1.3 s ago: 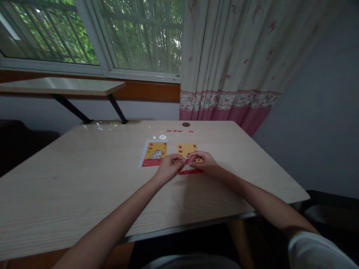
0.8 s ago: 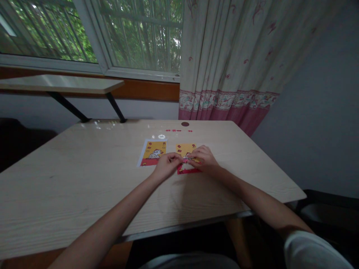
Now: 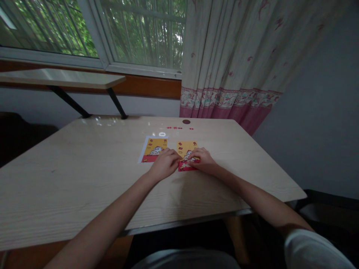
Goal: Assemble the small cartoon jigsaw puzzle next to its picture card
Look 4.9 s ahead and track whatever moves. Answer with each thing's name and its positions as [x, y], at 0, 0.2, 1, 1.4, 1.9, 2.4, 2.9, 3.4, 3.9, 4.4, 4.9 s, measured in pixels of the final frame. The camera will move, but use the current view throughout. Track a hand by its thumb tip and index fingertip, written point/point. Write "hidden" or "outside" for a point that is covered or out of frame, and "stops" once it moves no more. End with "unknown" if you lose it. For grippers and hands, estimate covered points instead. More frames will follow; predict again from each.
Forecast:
small red puzzle piece: [180, 128] [180, 128] [180, 128] [180, 128] [180, 128] [180, 128] [180, 128] [180, 128] [182, 133] [191, 158] [189, 162]
right hand: [187, 164]/[188, 160] [187, 164]/[187, 160] [191, 160]/[189, 157] [197, 162]/[196, 160] [199, 159]/[197, 157] [199, 160]/[198, 158] [198, 148]/[197, 148] [183, 128]/[183, 128] [185, 134]/[185, 134] [193, 160]/[192, 159] [191, 161]/[191, 160]

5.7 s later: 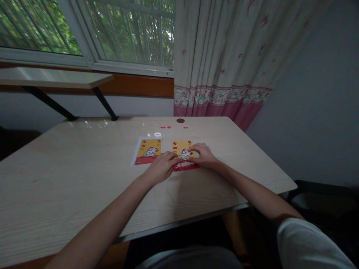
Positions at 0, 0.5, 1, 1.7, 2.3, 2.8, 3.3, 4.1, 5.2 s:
small red puzzle piece: [186, 128] [186, 128] [186, 128] [186, 128] [186, 128] [186, 128] [190, 135] [183, 156] [181, 151]
left hand: [174, 164]/[184, 161] [174, 164]/[184, 162] [172, 164]/[183, 162] [173, 163]/[175, 158] [173, 162]/[175, 155] [173, 163]/[175, 156] [173, 163]/[175, 156] [183, 160]/[183, 161] [177, 152]/[177, 154]
right hand: [188, 159]/[188, 152] [189, 158]/[188, 151] [188, 159]/[189, 148] [193, 154]/[192, 146] [194, 148]/[192, 144] [188, 130]/[188, 128] [191, 136]/[192, 135] [184, 157]/[183, 154] [187, 152]/[187, 151]

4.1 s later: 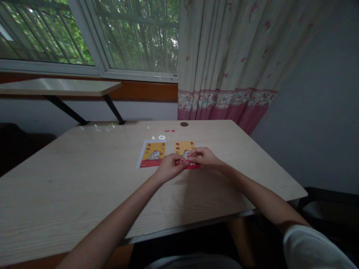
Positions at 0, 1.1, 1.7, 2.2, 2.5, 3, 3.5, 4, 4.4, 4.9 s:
small red puzzle piece: [187, 159] [185, 155] [188, 158] [194, 161] [194, 162] [194, 162] hidden hidden hidden hidden
left hand: [187, 163]/[187, 165] [181, 155]/[181, 157] [184, 156]/[184, 158] [188, 169]/[191, 163] [189, 169]/[190, 165] [189, 169]/[191, 164] [176, 161]/[178, 156] stops
right hand: [188, 160]/[187, 157] [191, 155]/[191, 154] [191, 157]/[192, 157] [196, 162]/[197, 161] [195, 160]/[195, 158] [195, 161]/[194, 156] [194, 161]/[194, 154] [194, 162]/[194, 155] [187, 142]/[184, 141] [171, 134]/[168, 131]

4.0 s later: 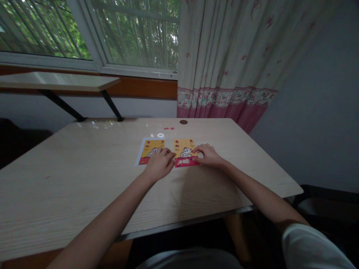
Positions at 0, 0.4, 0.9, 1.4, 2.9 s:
small red puzzle piece: [166, 129] [166, 129] [166, 129] [176, 134] [182, 153]
right hand: [193, 159]/[193, 153] [186, 140]/[184, 139] [170, 132]/[167, 129] [180, 134]/[179, 134] [189, 154]/[188, 153]

